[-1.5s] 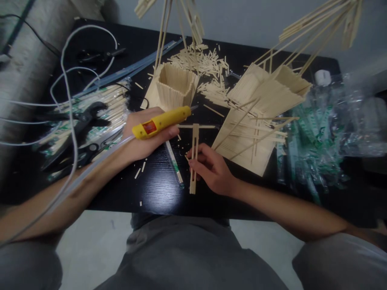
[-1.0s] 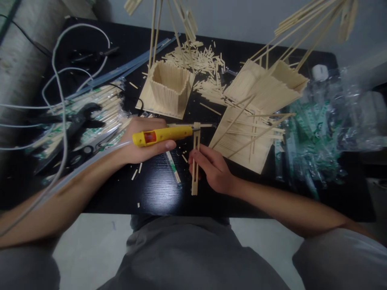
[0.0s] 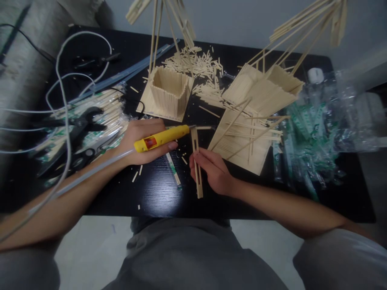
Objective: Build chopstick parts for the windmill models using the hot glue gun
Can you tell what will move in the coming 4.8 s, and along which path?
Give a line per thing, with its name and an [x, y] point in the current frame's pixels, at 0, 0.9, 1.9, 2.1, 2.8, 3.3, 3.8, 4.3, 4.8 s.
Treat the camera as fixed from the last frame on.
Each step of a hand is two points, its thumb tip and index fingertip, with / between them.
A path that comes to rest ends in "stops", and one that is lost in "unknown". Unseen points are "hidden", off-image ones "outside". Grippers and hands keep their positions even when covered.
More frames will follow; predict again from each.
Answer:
yellow hot glue gun: [161, 139] [165, 146] [160, 142] [160, 143] [160, 142] [163, 147] [163, 146] [162, 142] [163, 139]
left hand: [173, 146]/[162, 146] [175, 157]/[165, 150] [172, 150]/[162, 147] [172, 150]/[161, 148] [171, 148]/[163, 142] [174, 155]/[165, 148] [174, 152]/[165, 145] [174, 149]/[167, 143] [174, 145]/[164, 142]
right hand: [193, 151]/[192, 167] [193, 150]/[192, 166] [194, 148]/[193, 164] [194, 150]/[194, 165] [193, 152]/[193, 160] [195, 148]/[192, 162] [195, 148]/[194, 164] [199, 145]/[197, 164] [199, 145]/[198, 165]

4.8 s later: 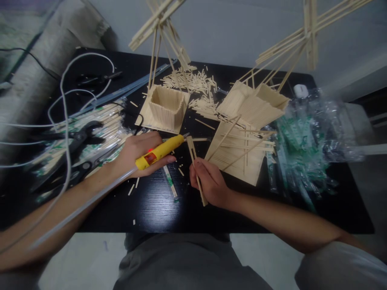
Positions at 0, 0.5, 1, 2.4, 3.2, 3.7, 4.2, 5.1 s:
yellow hot glue gun: [160, 152] [159, 154] [160, 154] [163, 151] [166, 161] stops
left hand: [170, 157]/[161, 154] [171, 159]/[162, 154] [170, 162]/[166, 151] [172, 158]/[169, 146] [170, 161]/[169, 155] [167, 159]/[167, 154] unknown
right hand: [194, 158]/[194, 177] [194, 158]/[194, 178] [193, 158]/[193, 178] [194, 158]/[185, 177] [195, 157]/[191, 176] [197, 155]/[192, 174] [195, 155]/[193, 174] [189, 160]/[196, 179]

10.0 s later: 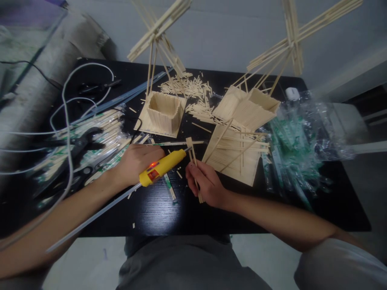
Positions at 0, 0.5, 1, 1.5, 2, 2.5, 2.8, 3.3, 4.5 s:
yellow hot glue gun: [163, 168] [161, 166] [162, 168] [159, 162] [163, 169] [159, 158] [160, 155] [165, 173] [162, 168]
left hand: [163, 163]/[158, 165] [164, 164]/[156, 166] [164, 165]/[158, 165] [163, 163]/[157, 162] [164, 163]/[156, 166] [163, 159]/[157, 158] [164, 155]/[157, 154] [168, 167]/[161, 170] [164, 163]/[156, 167]
right hand: [189, 162]/[188, 177] [189, 163]/[188, 177] [189, 163]/[189, 178] [186, 164]/[188, 179] [183, 167]/[186, 179] [181, 169]/[184, 180] [185, 166]/[182, 178] [186, 165]/[177, 179] [186, 165]/[179, 181]

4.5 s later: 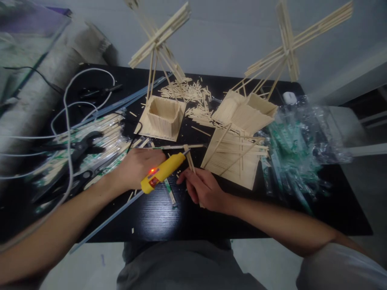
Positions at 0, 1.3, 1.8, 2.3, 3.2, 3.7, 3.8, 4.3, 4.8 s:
yellow hot glue gun: [163, 172] [163, 164] [162, 156] [159, 134] [154, 142] [155, 144] [154, 142] [149, 141] [127, 132]
slotted chopstick windmill blade: [194, 175] [195, 175] [195, 177] [191, 188] [187, 199] [188, 201] [187, 198] [183, 200] [205, 252]
left hand: [164, 167]/[156, 172] [164, 163]/[159, 165] [163, 158]/[157, 158] [167, 149]/[159, 141] [162, 156]/[155, 148] [162, 155]/[155, 146] [160, 154]/[154, 145] [154, 154]/[151, 147] [140, 146]/[138, 142]
right hand: [186, 170]/[179, 185] [186, 170]/[180, 187] [186, 167]/[180, 184] [182, 175]/[179, 184] [186, 176]/[181, 182] [190, 177]/[182, 183] [190, 176]/[182, 183] [183, 180]/[174, 178] [201, 207]/[206, 195]

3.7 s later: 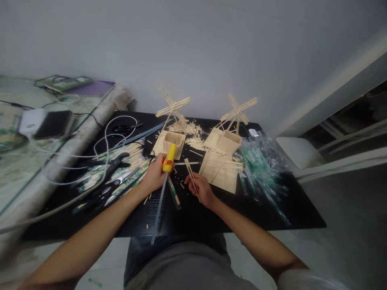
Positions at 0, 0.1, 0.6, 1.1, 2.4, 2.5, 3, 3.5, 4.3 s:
yellow hot glue gun: [169, 158] [169, 157] [165, 157] [154, 151] [148, 148] stops
slotted chopstick windmill blade: [193, 180] [192, 179] [190, 182] [204, 197] [220, 175] stops
left hand: [174, 165]/[169, 160] [173, 164]/[168, 159] [168, 165]/[165, 161] [161, 159]/[158, 157] [159, 155]/[156, 155] stops
right hand: [192, 178]/[186, 183] [192, 177]/[186, 184] [187, 181]/[181, 181] [199, 193]/[202, 190] [228, 167]/[224, 160] [227, 166]/[225, 162] [229, 165]/[228, 166] [241, 160]/[237, 160] [232, 174]/[231, 175]

